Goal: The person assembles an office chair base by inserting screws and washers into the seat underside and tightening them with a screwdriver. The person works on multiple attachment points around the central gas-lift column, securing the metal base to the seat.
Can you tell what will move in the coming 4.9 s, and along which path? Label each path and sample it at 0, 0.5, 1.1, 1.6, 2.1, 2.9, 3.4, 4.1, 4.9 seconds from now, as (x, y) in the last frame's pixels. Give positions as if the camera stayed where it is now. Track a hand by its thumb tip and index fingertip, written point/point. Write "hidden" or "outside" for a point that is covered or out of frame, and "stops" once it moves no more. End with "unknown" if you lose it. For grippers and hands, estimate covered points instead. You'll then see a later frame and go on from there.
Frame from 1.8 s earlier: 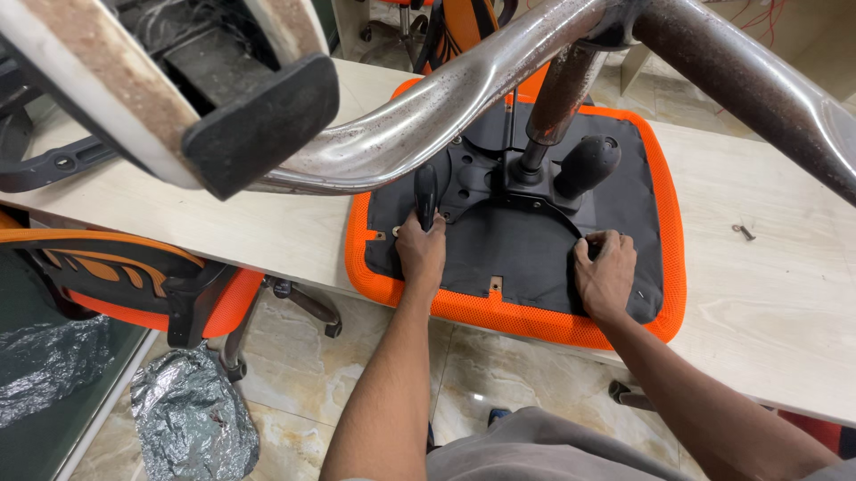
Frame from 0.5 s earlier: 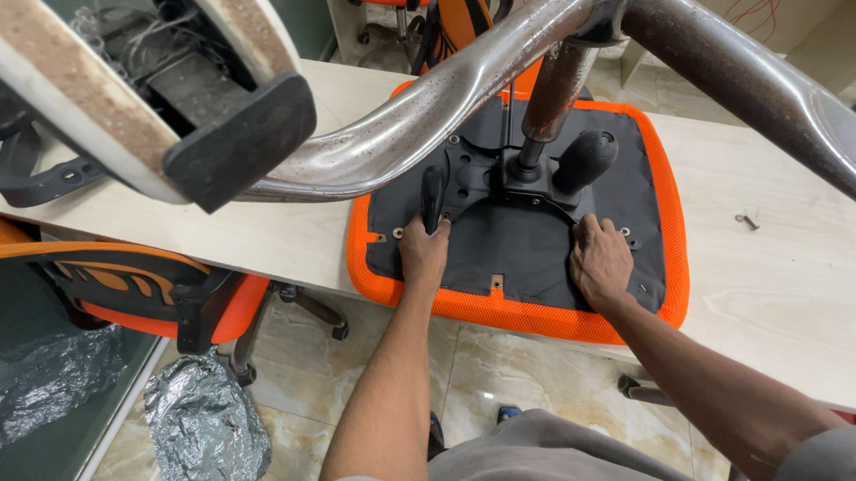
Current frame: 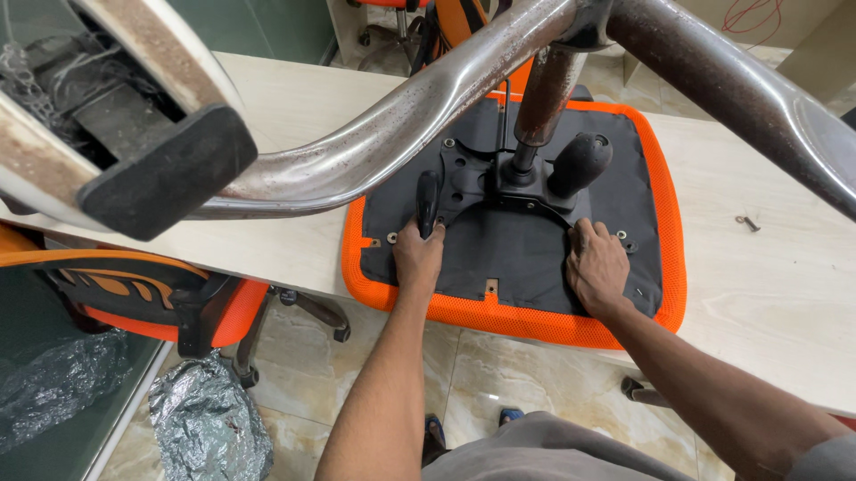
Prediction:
black-handled screwdriver: (425, 215) (428, 214) (421, 216) (423, 216) (423, 220) (478, 236) (507, 234) (472, 232) (472, 232)
dark metal screw: hidden hidden hidden hidden hidden (584, 247) (561, 255) hidden hidden
black round washer: (629, 249) (629, 249) (629, 249) (629, 249) (633, 247) (639, 243) hidden hidden (568, 267)
left hand: (441, 223)/(435, 221) (444, 215)/(439, 210) (438, 212)/(438, 211) (438, 214)/(433, 209) (438, 214)/(434, 213) (492, 246)/(464, 224) (504, 254)/(496, 220) (549, 255)/(567, 227) (570, 273)/(564, 256)
right hand: (569, 243)/(579, 235) (567, 252)/(580, 254) (584, 239)/(605, 230) (583, 235)/(603, 231) (600, 235)/(608, 233) (624, 251)/(642, 230) (563, 265)/(570, 251) (559, 266)/(568, 246) (589, 262)/(584, 254)

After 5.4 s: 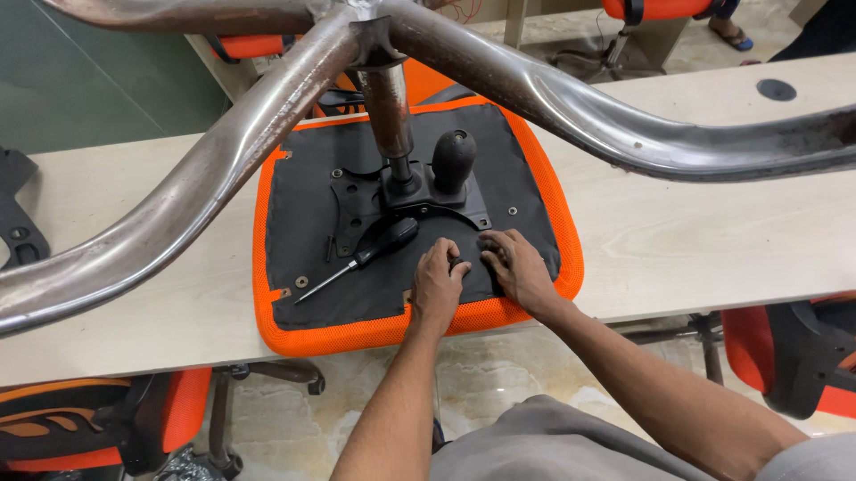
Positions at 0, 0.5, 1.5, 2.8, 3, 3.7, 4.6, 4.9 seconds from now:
dark metal screw: hidden hidden (501, 223) (485, 218) (486, 218) (485, 218) hidden hidden
black round washer: (456, 263) (453, 264) (483, 221) (480, 221) (481, 222) (481, 221) hidden hidden
left hand: (469, 265)/(454, 257) (464, 265)/(453, 256) (486, 219)/(484, 209) (486, 225)/(479, 210) (487, 225)/(479, 211) (487, 225)/(478, 209) (483, 230)/(477, 210) (481, 229)/(477, 211)
right hand: (483, 253)/(484, 239) (486, 250)/(489, 239) (502, 224)/(502, 224) (494, 212)/(490, 206) (495, 211)/(494, 204) (491, 212)/(491, 206) (486, 222)/(495, 222) (479, 220)/(495, 216)

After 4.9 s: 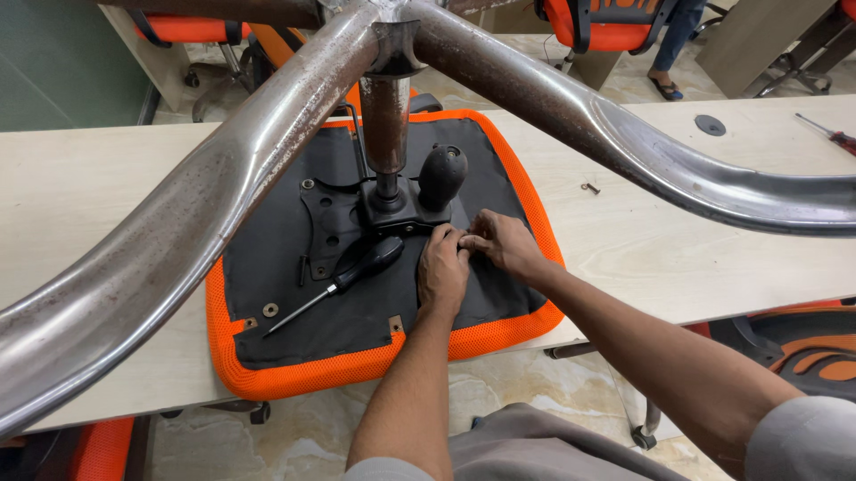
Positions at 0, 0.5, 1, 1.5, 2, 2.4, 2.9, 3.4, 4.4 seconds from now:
left hand: (466, 250)/(462, 230) (465, 250)/(463, 234) (464, 251)/(459, 231) (463, 252)/(458, 229) (462, 255)/(456, 225) (460, 250)/(458, 219) (458, 260)/(454, 226) (456, 267)/(454, 231) (450, 271)/(450, 238)

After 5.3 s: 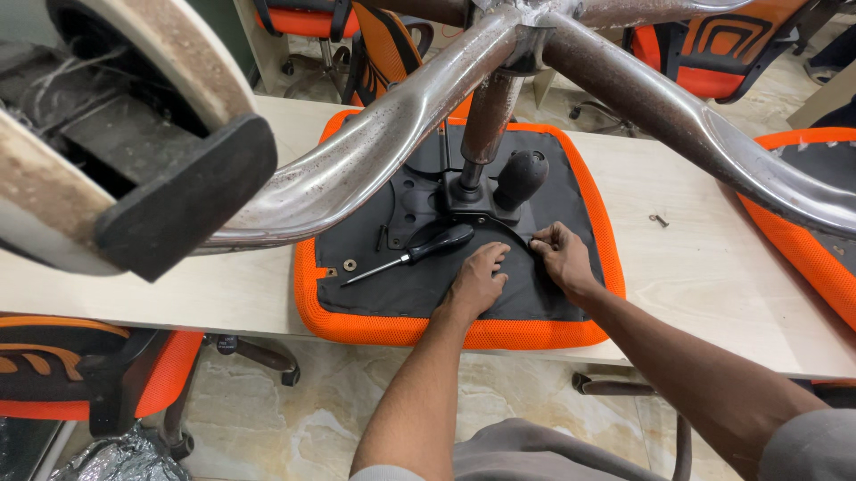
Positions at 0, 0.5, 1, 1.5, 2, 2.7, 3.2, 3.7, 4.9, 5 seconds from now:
black-handled screwdriver: (415, 254) (415, 254) (415, 254) (415, 254) (415, 254) (408, 256) (396, 265) (396, 263) (585, 199) (583, 195)
left hand: (505, 279)/(508, 245) (504, 278)/(507, 245) (503, 279)/(507, 247) (503, 277)/(507, 247) (502, 277)/(506, 248) (455, 244)/(461, 224) (439, 261)/(424, 240) (443, 258)/(428, 240) (516, 253)/(520, 238) (519, 251)/(520, 231)
right hand: (531, 242)/(536, 244) (527, 241)/(539, 246) (531, 245)/(534, 244) (527, 243)/(541, 243) (525, 247)/(538, 237) (527, 239)/(539, 246) (525, 242)/(531, 238) (530, 242)/(534, 241) (602, 176)/(596, 169) (598, 171)/(595, 161)

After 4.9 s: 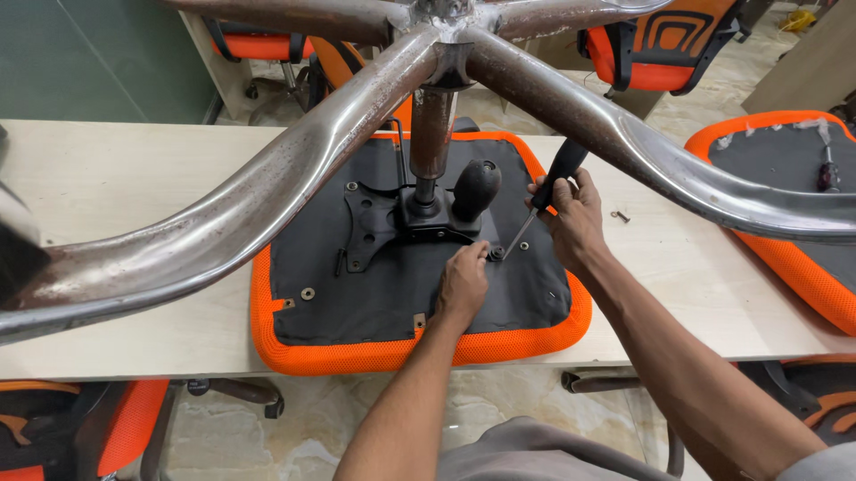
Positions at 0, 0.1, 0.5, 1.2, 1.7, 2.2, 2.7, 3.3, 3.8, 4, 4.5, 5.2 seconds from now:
black-handled screwdriver: (539, 202) (537, 198) (530, 187) (520, 190) (521, 178) (525, 186) (528, 188) (533, 196) (521, 192) stops
left hand: (482, 259)/(485, 243) (485, 256)/(485, 236) (487, 262)/(489, 240) (489, 263)/(489, 241) (517, 227)/(512, 226) (511, 227)/(513, 231) (511, 235)/(512, 240) (519, 229)/(517, 230) (510, 226)/(510, 233) (508, 229)/(510, 238) (506, 237)/(508, 243) (504, 241)/(510, 246)
right hand: (558, 176)/(553, 169) (554, 172)/(550, 162) (534, 169)/(545, 154) (521, 179)/(529, 154) (503, 180)/(522, 183) (517, 181)/(539, 173) (524, 172)/(538, 158) (528, 156)/(545, 166) (514, 156)/(533, 149) (525, 154)/(515, 134) (526, 158)/(522, 136) (521, 163)/(541, 156)

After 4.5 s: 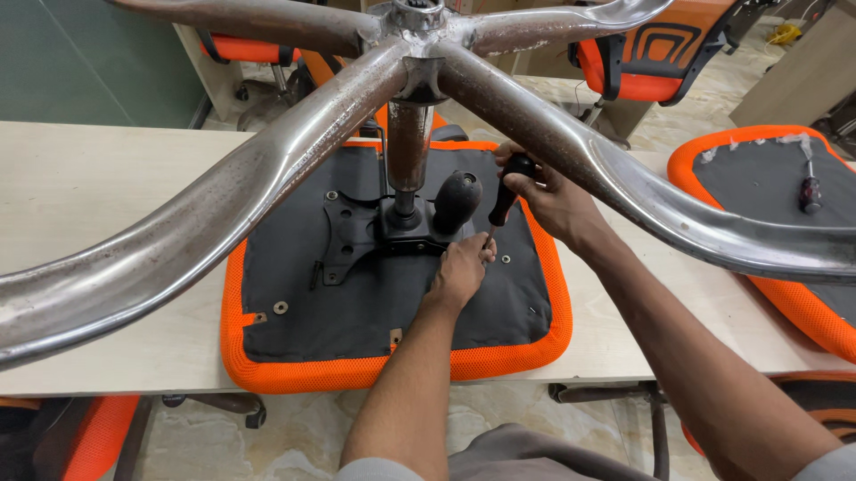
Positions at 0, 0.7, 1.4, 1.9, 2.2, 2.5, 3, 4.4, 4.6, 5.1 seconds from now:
right hand: (500, 176)/(498, 153) (499, 179)/(520, 171) (509, 167)/(502, 147) (491, 182)/(495, 156) (505, 172)/(503, 158) (503, 182)/(520, 175) (508, 178)/(521, 178) (499, 166)/(496, 152) (491, 169)/(517, 159) (489, 168)/(509, 167)

